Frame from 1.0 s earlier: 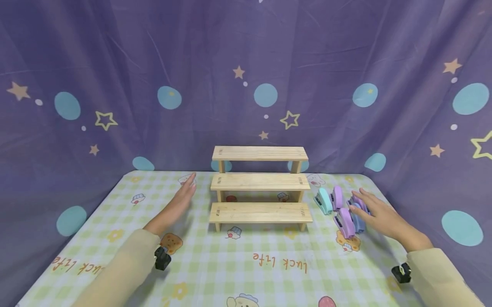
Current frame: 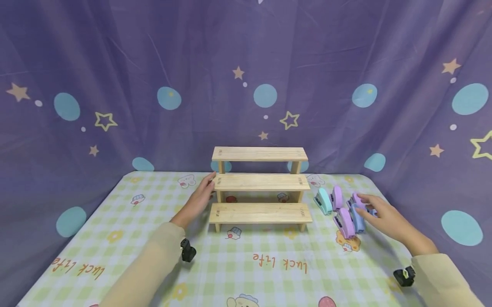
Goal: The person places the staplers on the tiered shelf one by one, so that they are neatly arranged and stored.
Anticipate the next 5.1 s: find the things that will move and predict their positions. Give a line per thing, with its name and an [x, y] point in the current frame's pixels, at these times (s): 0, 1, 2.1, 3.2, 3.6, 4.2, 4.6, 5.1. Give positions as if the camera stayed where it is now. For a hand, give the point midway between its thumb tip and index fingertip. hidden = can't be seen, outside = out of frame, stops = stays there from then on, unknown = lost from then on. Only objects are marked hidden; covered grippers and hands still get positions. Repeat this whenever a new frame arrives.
light blue mini stapler: [357, 219] [357, 217] [360, 213] [322, 174] [299, 167] [267, 151] [251, 145] [248, 144]
right hand: [351, 202] [354, 221] [356, 218] [318, 180] [295, 172] [263, 156] [247, 151] [243, 149]

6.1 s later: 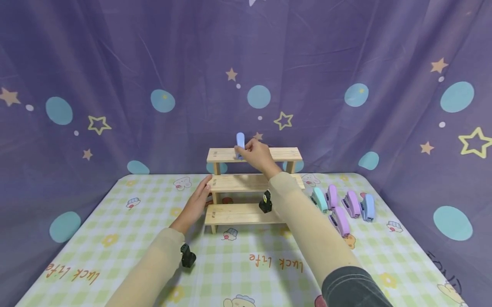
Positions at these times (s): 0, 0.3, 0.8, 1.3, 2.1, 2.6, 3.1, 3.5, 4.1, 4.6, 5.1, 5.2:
lilac mini stapler: [341, 221] [341, 221] [341, 221] [341, 221] [341, 221] [341, 221] [341, 221] [339, 222] [340, 222] [339, 221] [337, 210] [336, 206]
right hand: [234, 150] [234, 148] [239, 149] [257, 157] [296, 178] [317, 189] [333, 208] [335, 220] [337, 224] [339, 223] [336, 212] [334, 209]

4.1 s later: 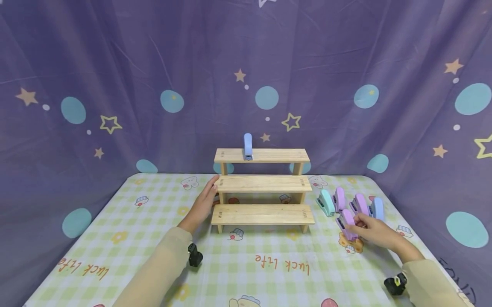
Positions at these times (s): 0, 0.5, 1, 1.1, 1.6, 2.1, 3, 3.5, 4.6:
lilac mini stapler: [348, 225] [348, 224] [346, 212] [345, 209] [336, 189] [320, 174] [293, 151] [282, 146] [276, 146]
right hand: [345, 227] [347, 226] [344, 215] [343, 211] [332, 194] [316, 179] [289, 155] [278, 148] [271, 148]

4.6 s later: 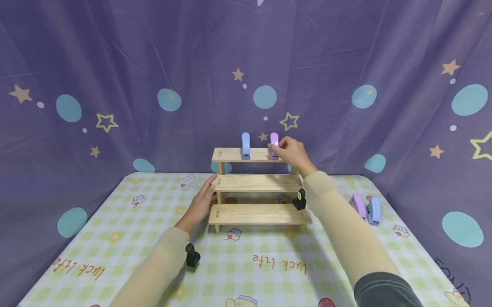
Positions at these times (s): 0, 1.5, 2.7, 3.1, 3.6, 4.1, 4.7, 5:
right hand: [268, 148] [277, 148] [311, 169] [319, 180] [323, 190] [321, 197] [318, 202] [317, 204]

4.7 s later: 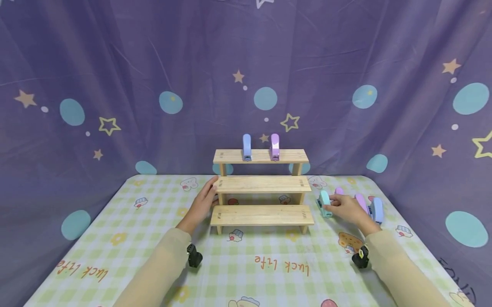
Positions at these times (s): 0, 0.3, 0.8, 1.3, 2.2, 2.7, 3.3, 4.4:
mint green mini stapler: [324, 204] [323, 204] [323, 205] [323, 202] [325, 180] [309, 178] [285, 179] [252, 179]
right hand: [320, 203] [319, 205] [319, 208] [320, 203] [322, 185] [306, 181] [282, 183] [247, 183]

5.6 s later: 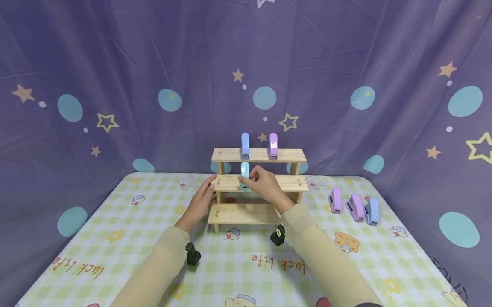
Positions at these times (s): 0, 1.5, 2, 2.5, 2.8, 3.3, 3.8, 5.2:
right hand: [239, 179] [242, 179] [245, 179] [265, 180] [282, 179] [313, 182] [332, 187] [329, 203]

